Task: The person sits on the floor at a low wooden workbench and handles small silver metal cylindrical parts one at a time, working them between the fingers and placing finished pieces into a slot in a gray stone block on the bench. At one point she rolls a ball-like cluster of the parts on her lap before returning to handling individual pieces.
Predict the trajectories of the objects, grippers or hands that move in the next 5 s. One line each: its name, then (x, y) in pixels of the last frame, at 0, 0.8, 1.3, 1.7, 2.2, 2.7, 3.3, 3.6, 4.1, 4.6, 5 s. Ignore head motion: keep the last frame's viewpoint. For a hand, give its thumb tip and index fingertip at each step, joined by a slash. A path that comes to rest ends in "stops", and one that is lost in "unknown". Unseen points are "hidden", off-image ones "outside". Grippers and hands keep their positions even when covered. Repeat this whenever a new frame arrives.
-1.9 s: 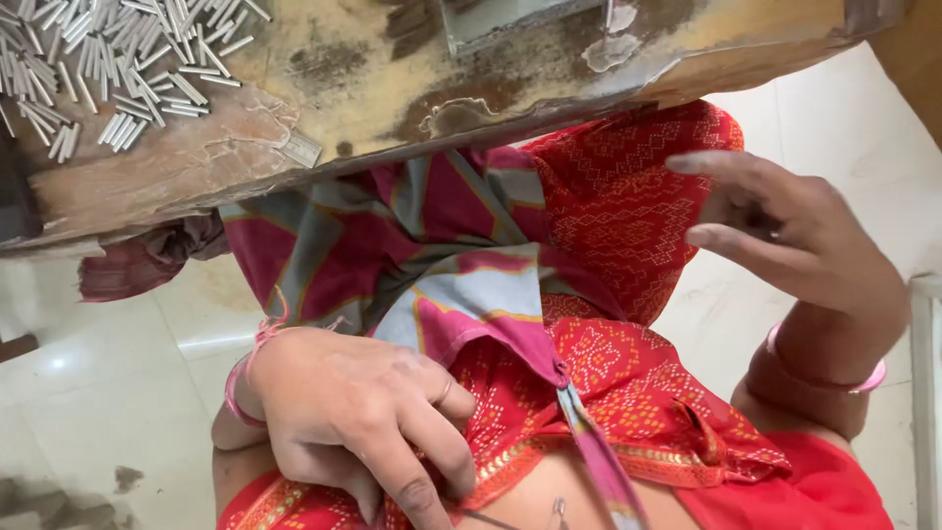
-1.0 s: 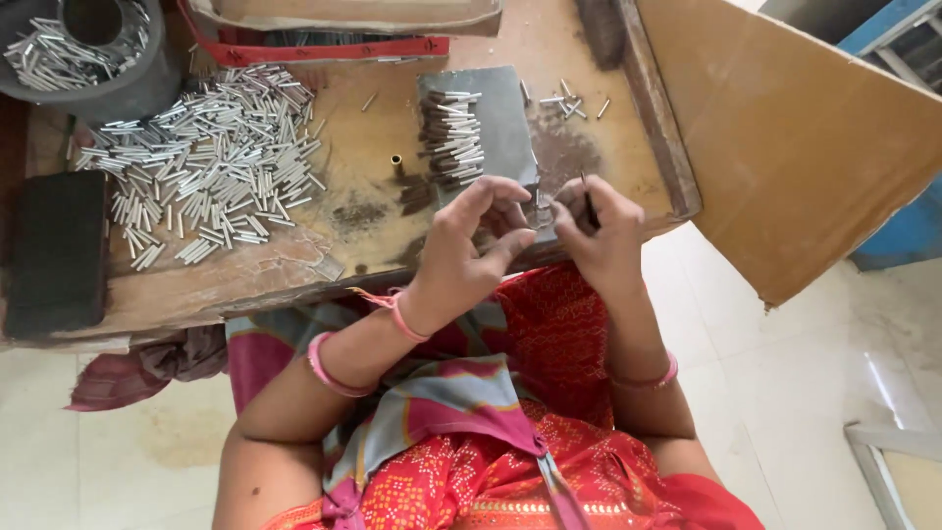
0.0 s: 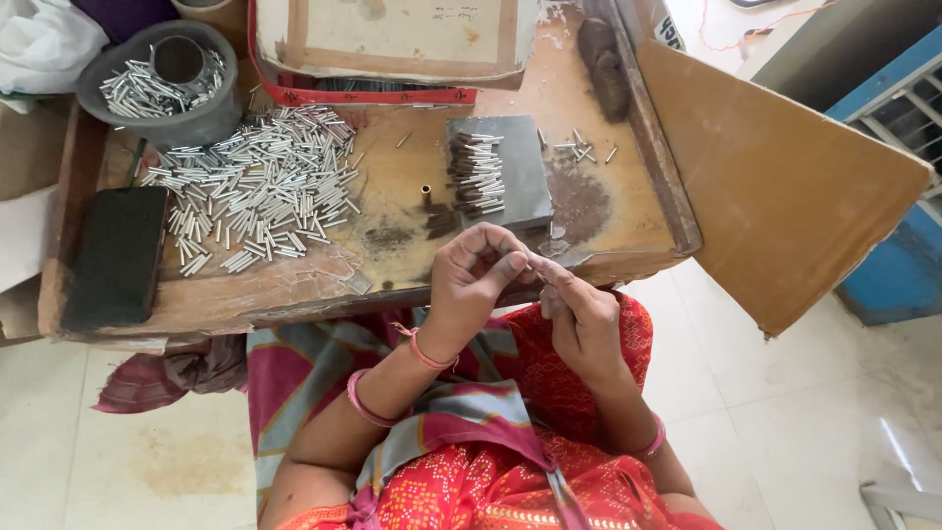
thin dark pointed tool: (570, 293) (570, 310) (571, 326) (569, 327) (565, 327) (562, 337) (574, 224) (573, 224) (570, 255) (565, 293) (578, 309)
small silver tube: (531, 266) (526, 297) (502, 308) (513, 315) (502, 315) (511, 317) (498, 209) hidden hidden hidden hidden
small silver tube: hidden hidden hidden hidden hidden hidden hidden (559, 215) (539, 243) (542, 267) (546, 282)
left hand: (520, 256)/(518, 253) (528, 295)/(533, 288) (519, 286)/(518, 290) (531, 308)/(528, 300) (527, 305)/(521, 296) (522, 299)/(521, 300) (494, 212)/(493, 207) (483, 180)/(484, 173) (530, 230)/(531, 231) (532, 260)/(532, 257) (534, 280)/(538, 275)
right hand: (554, 284)/(540, 252) (547, 301)/(543, 289) (545, 306)/(552, 308) (545, 311)/(542, 307) (540, 311)/(539, 309) (534, 320)/(538, 316) (558, 222)/(575, 217) (564, 226)/(580, 224) (563, 266)/(552, 247) (555, 278)/(547, 243) (550, 289)/(558, 287)

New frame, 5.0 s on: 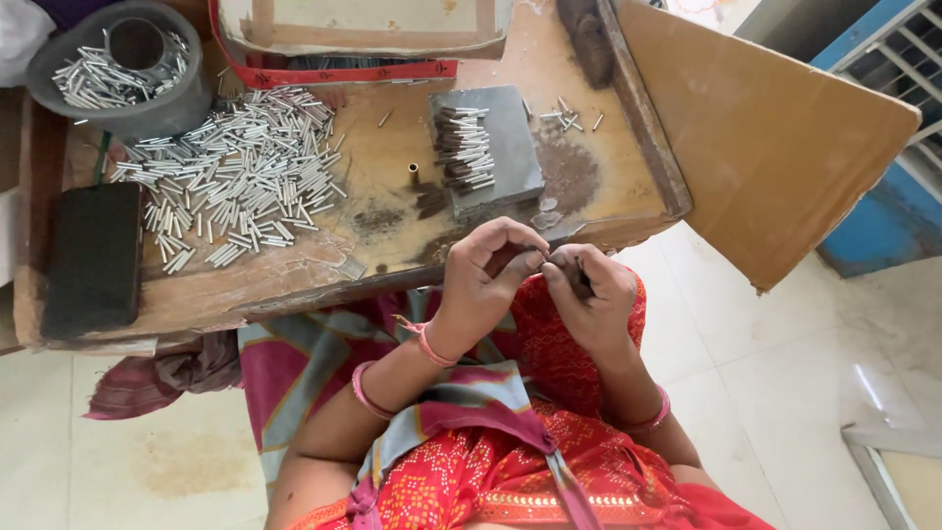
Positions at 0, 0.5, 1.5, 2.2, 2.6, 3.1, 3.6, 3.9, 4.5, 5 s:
thin dark pointed tool: (581, 283) (579, 277) hidden hidden (575, 270) (587, 286) (586, 285) (578, 303) (583, 305) (590, 218)
small silver tube: (548, 256) (551, 256) (483, 169) hidden hidden hidden hidden hidden hidden hidden
small silver tube: hidden hidden (537, 148) (555, 228) (553, 245) (560, 262) (556, 261) (553, 273) (553, 281) (512, 186)
left hand: (536, 255)/(540, 250) (545, 254)/(540, 242) (474, 172)/(473, 155) (548, 220)/(548, 219) (547, 242)/(545, 237) (551, 261)/(556, 252) (548, 250)/(546, 245) (547, 265)/(546, 260) (546, 264)/(543, 266) (505, 191)/(506, 183)
right hand: (552, 264)/(560, 261) (554, 262)/(559, 261) (545, 160)/(551, 154) (580, 255)/(564, 221) (564, 256)/(561, 215) (561, 270)/(570, 268) (562, 268)/(566, 269) (551, 287)/(556, 284) (559, 287)/(563, 285) (603, 159)/(605, 129)

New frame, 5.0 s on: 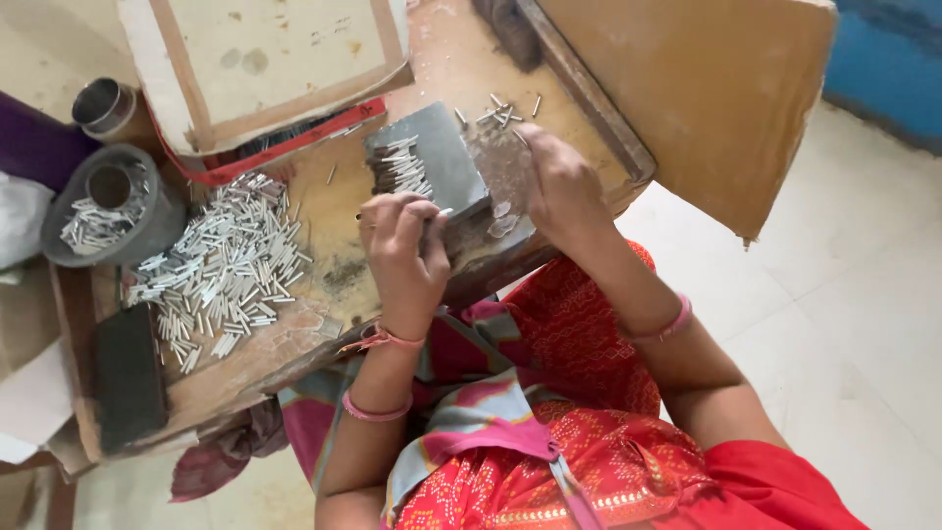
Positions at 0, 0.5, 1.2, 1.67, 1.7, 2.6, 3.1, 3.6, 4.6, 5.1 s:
thin dark pointed tool: (551, 211) (550, 142) hidden hidden hidden (550, 286) (550, 296) (553, 299) (546, 230) hidden
small silver tube: hidden (458, 117) (485, 195) (495, 233) (496, 237) (507, 269) (512, 276) (514, 286) hidden hidden
small silver tube: hidden hidden hidden (503, 186) (503, 186) (503, 186) (503, 186) (503, 186) (511, 217) (504, 242)
left hand: (441, 219)/(435, 214) (429, 209)/(412, 194) (474, 188)/(472, 189) (487, 229)/(483, 229) (490, 232)/(485, 232) (490, 262)/(491, 260) (504, 276)/(496, 273) (501, 276)/(496, 277) (497, 222)/(487, 213) (482, 230)/(481, 232)
right hand: (528, 157)/(519, 128) (480, 125)/(478, 125) (503, 211)/(490, 191) (508, 244)/(489, 197) (510, 247)/(491, 199) (524, 272)/(530, 270) (520, 290)/(524, 281) (528, 286)/(530, 286) (519, 223)/(521, 217) (517, 255)/(491, 219)

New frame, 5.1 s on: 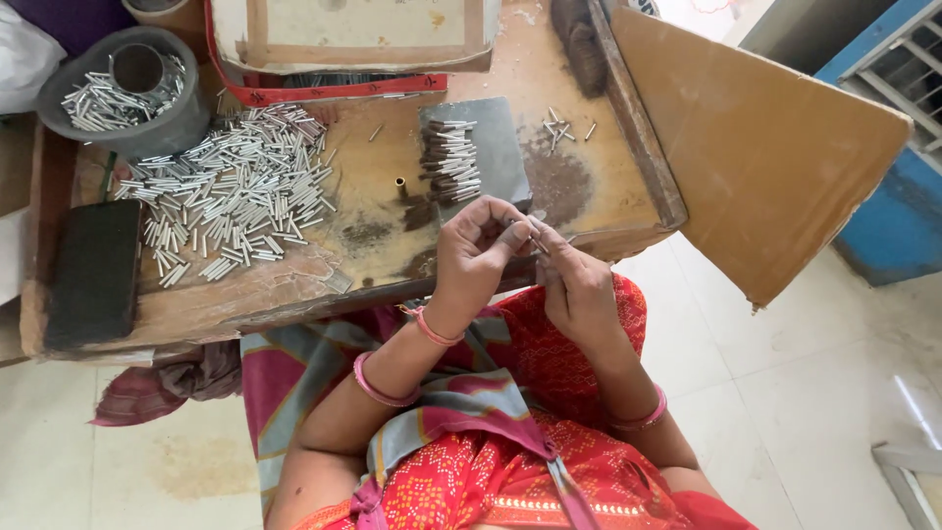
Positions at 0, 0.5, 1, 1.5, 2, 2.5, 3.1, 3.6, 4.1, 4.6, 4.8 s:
thin dark pointed tool: hidden hidden hidden (583, 294) (580, 307) (593, 277) (622, 180) (646, 213) (551, 219) (572, 228) (583, 262)
small silver tube: (536, 243) (538, 262) (552, 271) (556, 269) (552, 287) (535, 255) hidden hidden hidden hidden hidden
small silver tube: hidden hidden hidden hidden hidden hidden (525, 182) (525, 182) (533, 208) (546, 228) (547, 246)
left hand: (523, 225)/(521, 227) (527, 255)/(524, 254) (542, 267)/(542, 262) (546, 267)/(542, 265) (546, 279)/(534, 275) (525, 259)/(525, 252) (453, 176)/(453, 170) (452, 173)/(450, 171) (449, 179)/(447, 179) (541, 269)/(546, 244) (542, 260)/(539, 242)
right hand: (550, 257)/(539, 216) (541, 271)/(533, 226) (557, 277)/(565, 278) (557, 277)/(559, 278) (555, 289)/(557, 287) (571, 252)/(567, 257) (552, 179)/(543, 177) (561, 179)/(550, 160) (551, 224)/(535, 196) (566, 222)/(576, 215) (558, 257)/(564, 244)

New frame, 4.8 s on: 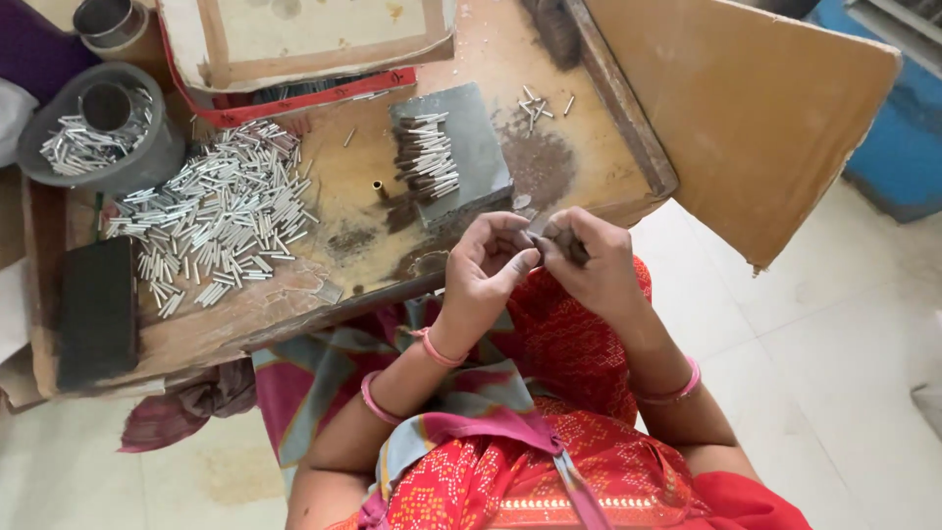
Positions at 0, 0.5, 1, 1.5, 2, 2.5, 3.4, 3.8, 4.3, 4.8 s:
thin dark pointed tool: (574, 247) (566, 262) (556, 278) (561, 286) (564, 291) (552, 286) (580, 197) (568, 247) (557, 258) (546, 268)
small silver tube: (533, 237) (509, 246) (515, 252) (516, 266) (520, 265) (518, 269) hidden hidden hidden hidden
small silver tube: hidden hidden hidden hidden hidden hidden hidden (538, 226) (516, 229) (522, 250)
left hand: (530, 251)/(524, 233) (500, 242)/(500, 239) (496, 247)/(498, 240) (504, 253)/(504, 253) (521, 272)/(509, 268) (513, 265)/(504, 261) (485, 201)/(477, 190) (534, 236)/(537, 224) (509, 227)/(509, 223) (516, 241)/(512, 237)
right hand: (548, 245)/(553, 231) (530, 259)/(513, 226) (534, 267)/(523, 250) (533, 271)/(542, 272) (532, 278)/(535, 275) (528, 273)/(533, 270) (562, 191)/(569, 189) (543, 229)/(549, 219) (551, 252)/(531, 227) (543, 259)/(534, 228)

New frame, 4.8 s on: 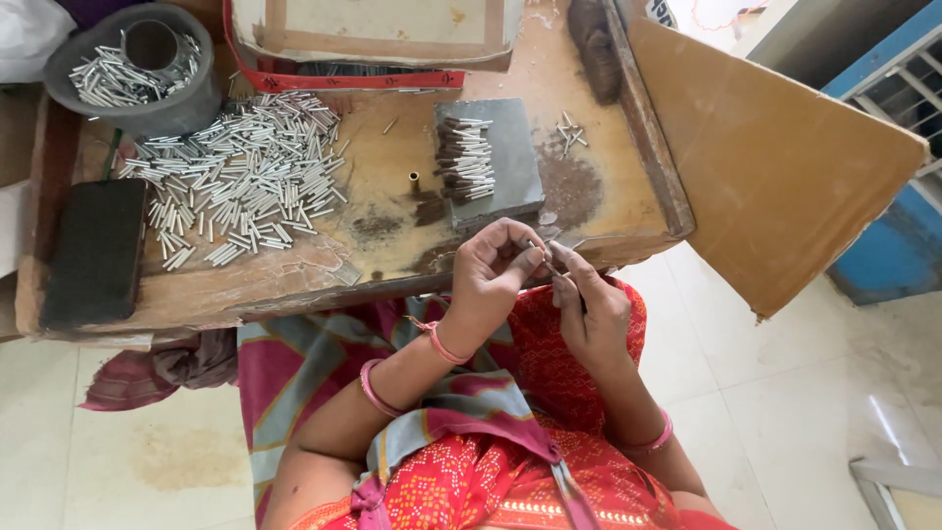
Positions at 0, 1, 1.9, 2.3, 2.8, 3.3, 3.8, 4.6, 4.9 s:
thin dark pointed tool: (565, 283) (588, 310) (593, 325) (591, 327) (589, 330) (594, 293) (582, 148) (592, 169) (578, 208)
small silver tube: (545, 262) (553, 284) (564, 301) (568, 308) (566, 306) (553, 279) (488, 180) hidden hidden
small silver tube: hidden hidden hidden hidden hidden hidden hidden (565, 181) (549, 196)
left hand: (539, 252)/(537, 248) (545, 269)/(543, 269) (554, 290)/(550, 285) (562, 312)/(558, 300) (555, 305)/(545, 296) (542, 279)/(538, 270) (481, 186)/(479, 168) (501, 185)/(501, 177) (546, 183)/(545, 184)
right hand: (563, 273)/(560, 243) (561, 293)/(570, 294) (569, 305)/(575, 305) (566, 309)/(568, 306) (560, 309)/(566, 308) (576, 268)/(571, 278) (575, 154)/(588, 150) (576, 175)/(591, 170) (559, 198)/(563, 185)

